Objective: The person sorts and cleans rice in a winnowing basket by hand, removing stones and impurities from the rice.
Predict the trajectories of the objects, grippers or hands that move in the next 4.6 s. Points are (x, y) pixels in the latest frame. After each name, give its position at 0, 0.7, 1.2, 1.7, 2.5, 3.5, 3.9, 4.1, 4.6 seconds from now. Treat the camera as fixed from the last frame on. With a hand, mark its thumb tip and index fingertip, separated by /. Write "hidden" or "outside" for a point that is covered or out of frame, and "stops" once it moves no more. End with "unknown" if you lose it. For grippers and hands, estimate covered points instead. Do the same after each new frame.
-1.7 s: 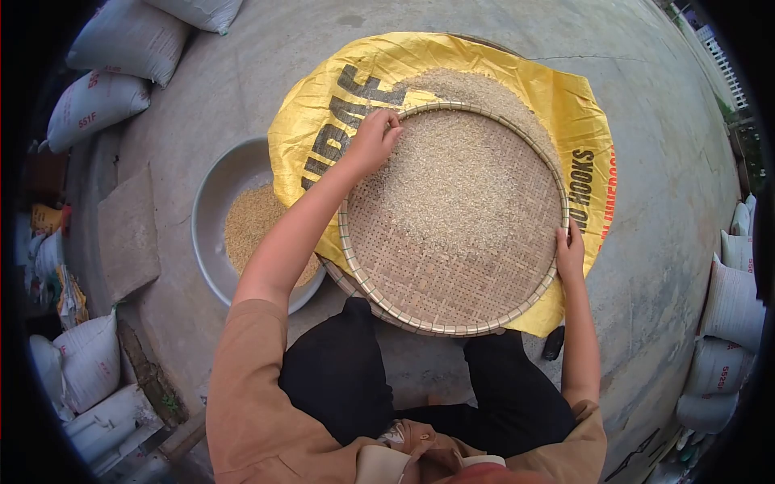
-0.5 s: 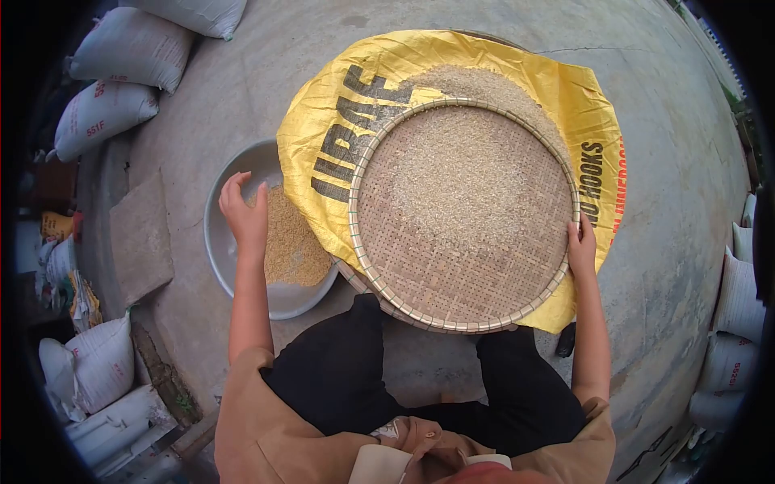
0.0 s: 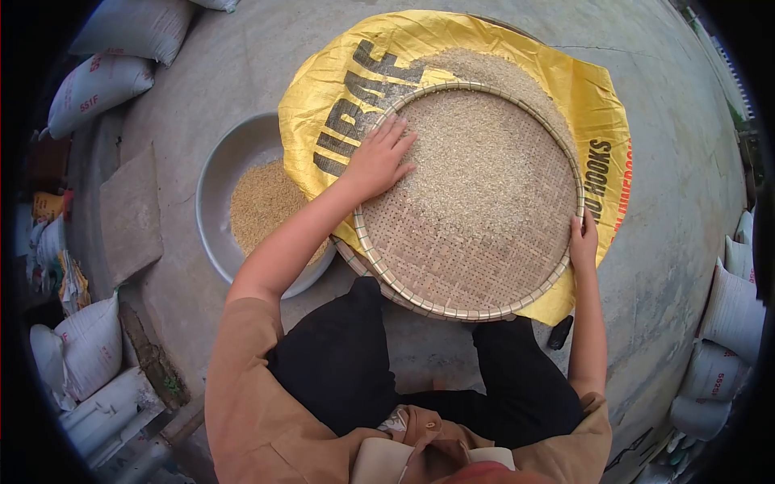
left hand: (411, 164)/(414, 137) (469, 222)/(468, 218) (463, 210)/(463, 202) (465, 211)/(464, 205) (252, 166)/(257, 177) (365, 167)/(351, 151) (366, 171)/(352, 156) stops
right hand: (573, 216)/(581, 204) (572, 217)/(580, 206) (573, 216)/(580, 205) (572, 217)/(580, 206) (472, 245)/(476, 235) (482, 204)/(481, 195) (412, 193)/(404, 183) (457, 228)/(458, 222) (457, 237)/(461, 234)

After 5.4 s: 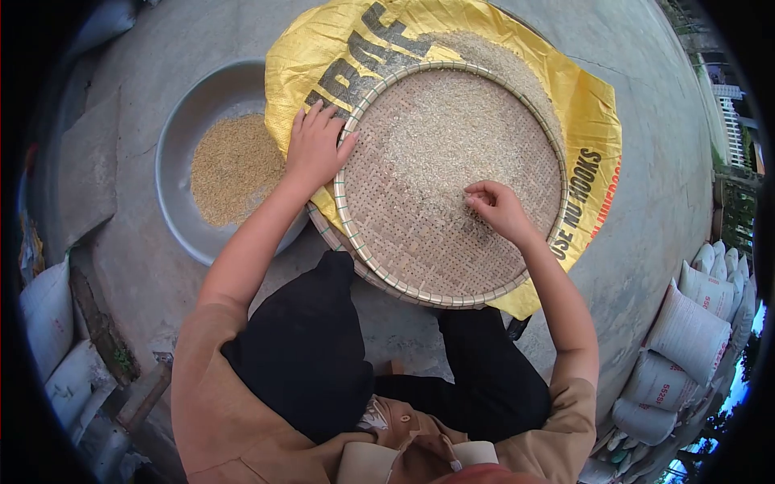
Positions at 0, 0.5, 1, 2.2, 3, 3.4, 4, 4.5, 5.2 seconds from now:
right hand: (466, 201)/(463, 194) (464, 216)/(467, 209) (475, 208)/(477, 203) (474, 207)/(477, 204) (330, 147)/(316, 136) (507, 150)/(516, 139) (529, 150)/(529, 145) (511, 135)/(514, 135) (465, 110)/(460, 106)

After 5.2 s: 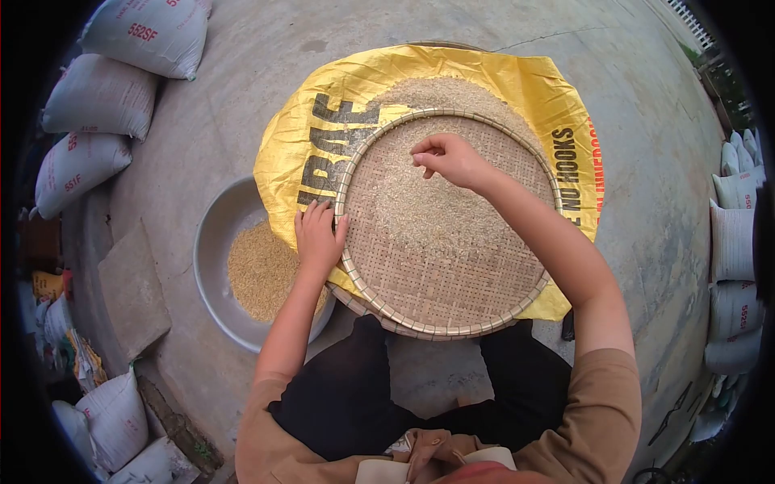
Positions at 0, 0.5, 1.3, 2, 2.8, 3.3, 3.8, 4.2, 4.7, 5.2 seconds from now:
right hand: (415, 161)/(412, 158) (461, 155)/(461, 153) (465, 155)/(467, 153) (395, 178)/(396, 175) (471, 144)/(473, 142) (469, 142)/(474, 140) (313, 203)/(318, 200) (457, 159)/(462, 157) (485, 150)/(486, 143) (486, 143)/(490, 142)

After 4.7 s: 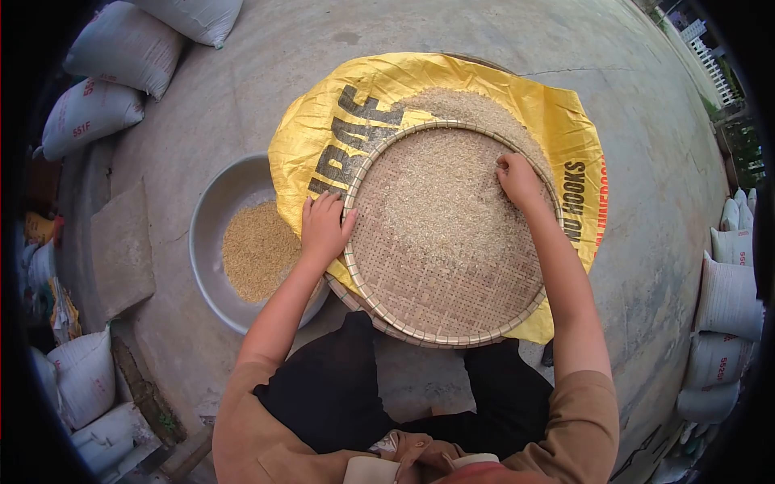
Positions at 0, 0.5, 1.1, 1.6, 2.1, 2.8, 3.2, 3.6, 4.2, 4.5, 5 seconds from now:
right hand: (499, 170)/(501, 163) (501, 163)/(505, 163) (435, 191)/(432, 178) (546, 216)/(547, 211) (559, 219)/(558, 219) stops

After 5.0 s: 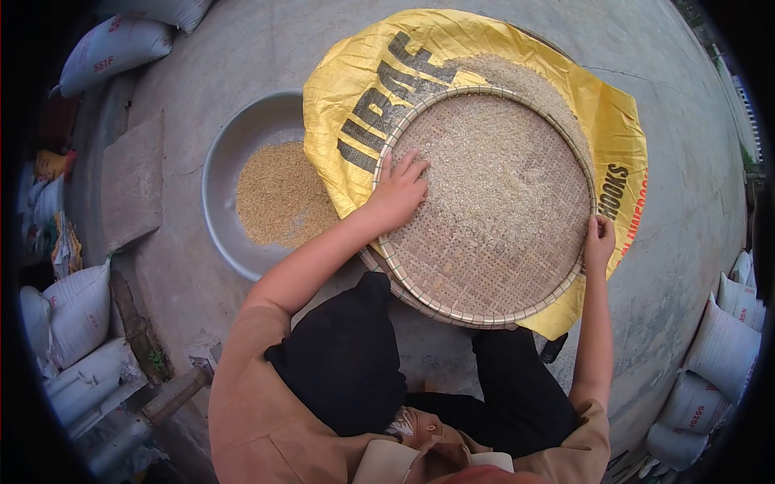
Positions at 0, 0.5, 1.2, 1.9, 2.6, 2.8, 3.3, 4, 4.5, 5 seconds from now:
left hand: (420, 200)/(420, 194) (284, 140)/(268, 122) (393, 174)/(382, 139) (390, 172)/(375, 149) stops
right hand: (592, 217)/(592, 219) (592, 218)/(593, 220) (529, 208)/(534, 194) (502, 216)/(504, 211) (519, 207)/(521, 206) (527, 206)/(525, 200) (525, 203)/(526, 200) (525, 199)/(527, 199) (546, 204)/(543, 203) (537, 204)/(536, 201)

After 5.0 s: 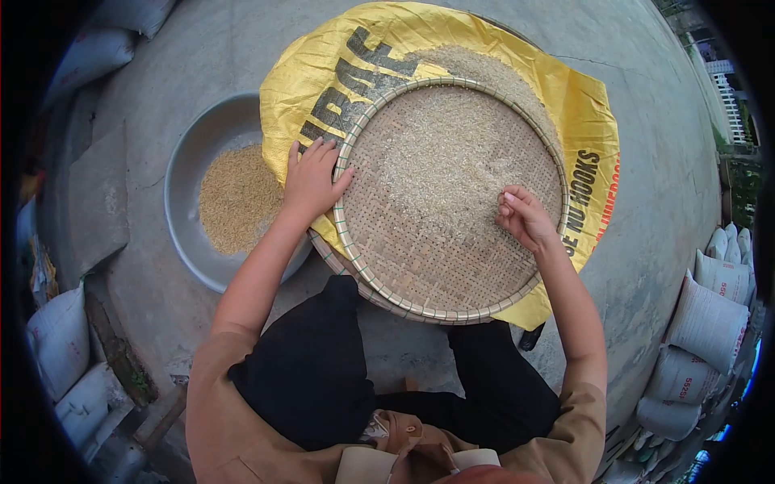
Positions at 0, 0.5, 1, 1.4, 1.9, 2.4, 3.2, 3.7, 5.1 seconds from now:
right hand: (506, 196)/(504, 192) (268, 166)/(265, 141) (468, 193)/(482, 193) (342, 150)/(339, 131) (454, 183)/(458, 173) (457, 206)/(460, 201) (480, 188)/(485, 190) (407, 163)/(397, 165) (472, 189)/(474, 187)

